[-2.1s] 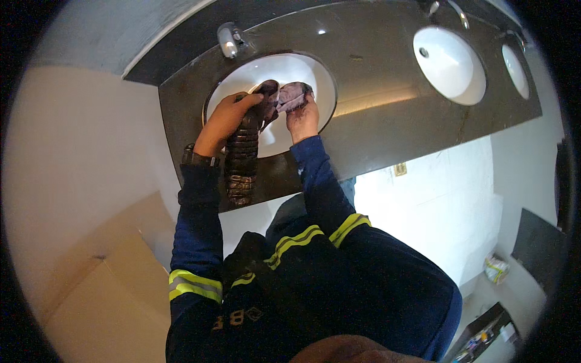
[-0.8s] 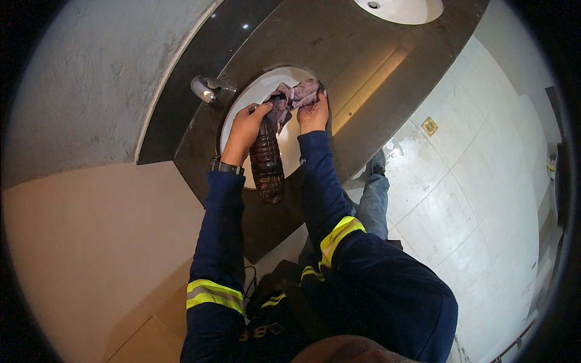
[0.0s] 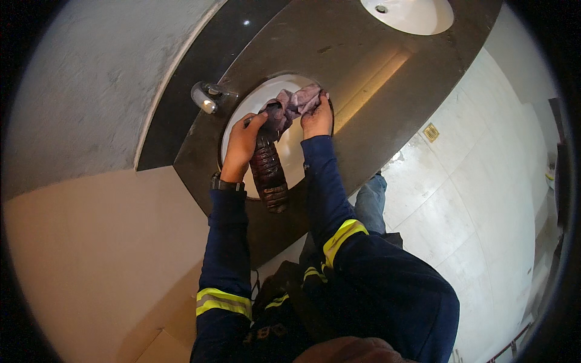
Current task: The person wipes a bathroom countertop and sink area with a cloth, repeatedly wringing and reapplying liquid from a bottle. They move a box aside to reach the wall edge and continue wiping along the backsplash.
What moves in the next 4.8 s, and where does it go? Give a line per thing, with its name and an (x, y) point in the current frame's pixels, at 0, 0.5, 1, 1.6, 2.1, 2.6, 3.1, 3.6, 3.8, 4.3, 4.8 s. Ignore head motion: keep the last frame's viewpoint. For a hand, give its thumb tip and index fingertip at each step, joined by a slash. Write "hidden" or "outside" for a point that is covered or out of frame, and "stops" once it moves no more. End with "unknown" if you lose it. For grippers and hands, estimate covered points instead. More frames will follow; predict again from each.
dark ribbed plastic bottle: (268, 169) (265, 167) (264, 166) (266, 168) (266, 170) (267, 173) (287, 172) (434, 95) (450, 69) (430, 22) (430, 7)
stained pinkish-purple cloth: (290, 106) (289, 105) (285, 105) (283, 103) (269, 105) (260, 110) (312, 106) (436, 44) (439, 25) (412, 2) outside
left hand: (262, 116)/(269, 123) (257, 111)/(264, 118) (256, 111)/(263, 118) (258, 116)/(264, 124) (253, 120)/(260, 128) (248, 127)/(257, 135) (288, 108)/(301, 112) (433, 42)/(429, 50) (441, 23)/(442, 34) outside outside
right hand: (323, 91)/(316, 87) (322, 98)/(314, 91) (319, 94)/(315, 91) (312, 79)/(311, 80) (281, 73)/(283, 77) (263, 82)/(265, 87) (322, 73)/(311, 75) (437, 21)/(429, 20) (437, 8)/(430, 5) outside outside

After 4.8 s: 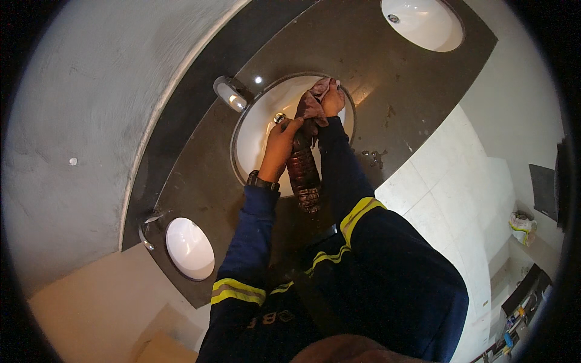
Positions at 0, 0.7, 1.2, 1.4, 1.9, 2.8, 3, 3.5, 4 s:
dark ribbed plastic bottle: (303, 172) (288, 179) (279, 210) (279, 227) (300, 241) (338, 201) (324, 212) (368, 199) (391, 122)
stained pinkish-purple cloth: (313, 104) (285, 107) (257, 142) (260, 156) (285, 181) (322, 170) (305, 180) (347, 154) (357, 94)
left hand: (298, 119)/(304, 125) (277, 130)/(284, 135) (256, 167)/(265, 170) (255, 185)/(265, 184) (281, 206)/(288, 202) (339, 208)/(328, 194) (328, 213)/(314, 202) (374, 199)/(357, 192) (402, 122)/(382, 117)
right hand: (331, 78)/(329, 87) (291, 75)/(291, 83) (245, 122)/(246, 115) (253, 139)/(245, 132) (270, 185)/(277, 180) (309, 181)/(312, 172) (281, 191)/(288, 182) (338, 165)/(336, 158) (344, 105)/(338, 107)

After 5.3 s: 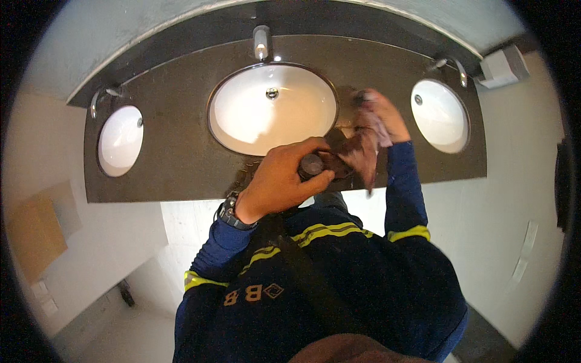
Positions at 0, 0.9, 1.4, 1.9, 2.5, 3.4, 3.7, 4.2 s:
dark ribbed plastic bottle: (318, 166) (368, 143) (155, 155) (153, 176) (144, 193) stops
stained pinkish-purple cloth: (365, 141) (400, 260) (412, 254) (398, 264) (381, 272) (307, 233) (277, 254) (247, 211)
left hand: (328, 176)/(328, 151) (388, 140)/(377, 125) (141, 153)/(135, 154) (135, 180)/(124, 179) (332, 251)/(343, 185) (180, 228)/(174, 215) (271, 251)/(269, 213) (253, 204)/(254, 171)
right hand: (369, 109)/(359, 100) (450, 256)/(449, 239) (445, 245)/(439, 232) (449, 253)/(443, 235) (433, 252)/(434, 225) (329, 220)/(327, 203) (284, 247)/(285, 219) (364, 237)/(379, 210)

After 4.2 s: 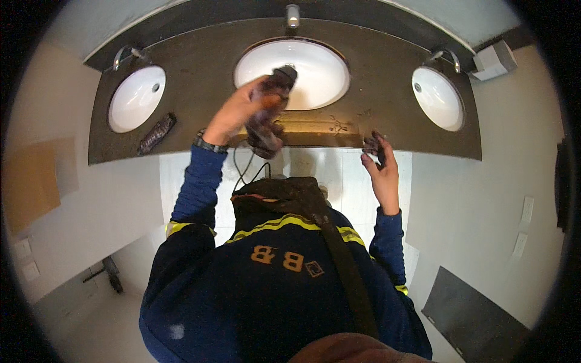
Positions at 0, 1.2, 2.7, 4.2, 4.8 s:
stained pinkish-purple cloth: (269, 109) (335, 97) (311, 106) (452, 123) (433, 105)
left hand: (277, 96)/(278, 82) (340, 95)/(340, 92) (328, 109)/(324, 105) (454, 123)/(452, 120) (447, 99)/(446, 103)
right hand: (363, 156)/(374, 135) (326, 269)/(332, 268) (332, 252)/(338, 250) (470, 123)/(468, 119) (444, 98)/(443, 100)

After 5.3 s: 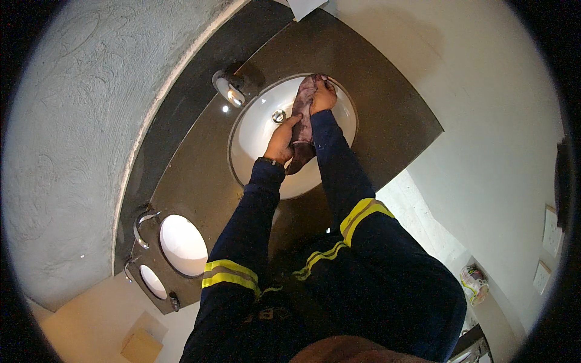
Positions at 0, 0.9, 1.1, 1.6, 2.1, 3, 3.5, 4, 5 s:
stained pinkish-purple cloth: (303, 123) (290, 125) (304, 124) (266, 152) (275, 198) (261, 159) (269, 198) (281, 201) (289, 214)
left hand: (299, 115)/(305, 116) (288, 118)/(296, 119) (301, 115)/(309, 117) (259, 144)/(269, 143) (260, 190)/(269, 189) (253, 155)/(257, 152) (262, 205)/(270, 199) (282, 214)/(288, 206) (284, 219)/(289, 212)
right hand: (318, 76)/(321, 76) (295, 76)/(296, 79) (315, 74)/(314, 76) (254, 101)/(259, 102) (241, 170)/(247, 165) (244, 110)/(253, 110) (241, 172)/(250, 168) (262, 173)/(262, 175) (260, 192)/(265, 189)

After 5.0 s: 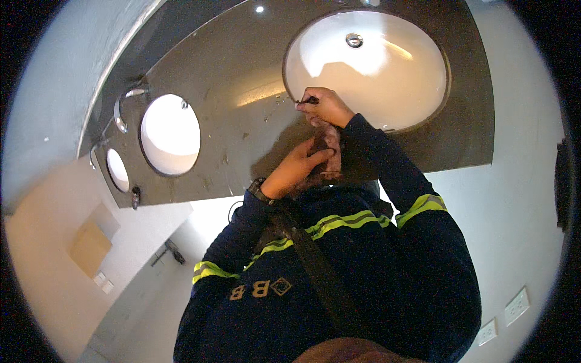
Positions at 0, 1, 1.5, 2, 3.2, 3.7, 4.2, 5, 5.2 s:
stained pinkish-purple cloth: (328, 148) (295, 116) (327, 56) (308, 103) (372, 140) (373, 137) (439, 150) (444, 136) (448, 139)
left hand: (330, 153)/(333, 146) (297, 108)/(300, 104) (324, 53)/(328, 55) (314, 123)/(315, 113) (388, 167)/(384, 153) (395, 167)/(380, 151) (442, 195)/(433, 179) (450, 184)/(444, 163) (435, 175)/(431, 161)
right hand: (299, 107)/(305, 105) (275, 58)/(285, 60) (353, 7)/(357, 14) (278, 61)/(288, 58) (317, 120)/(321, 115) (318, 124)/(319, 115) (418, 126)/(413, 118) (432, 94)/(429, 87) (436, 88)/(433, 80)

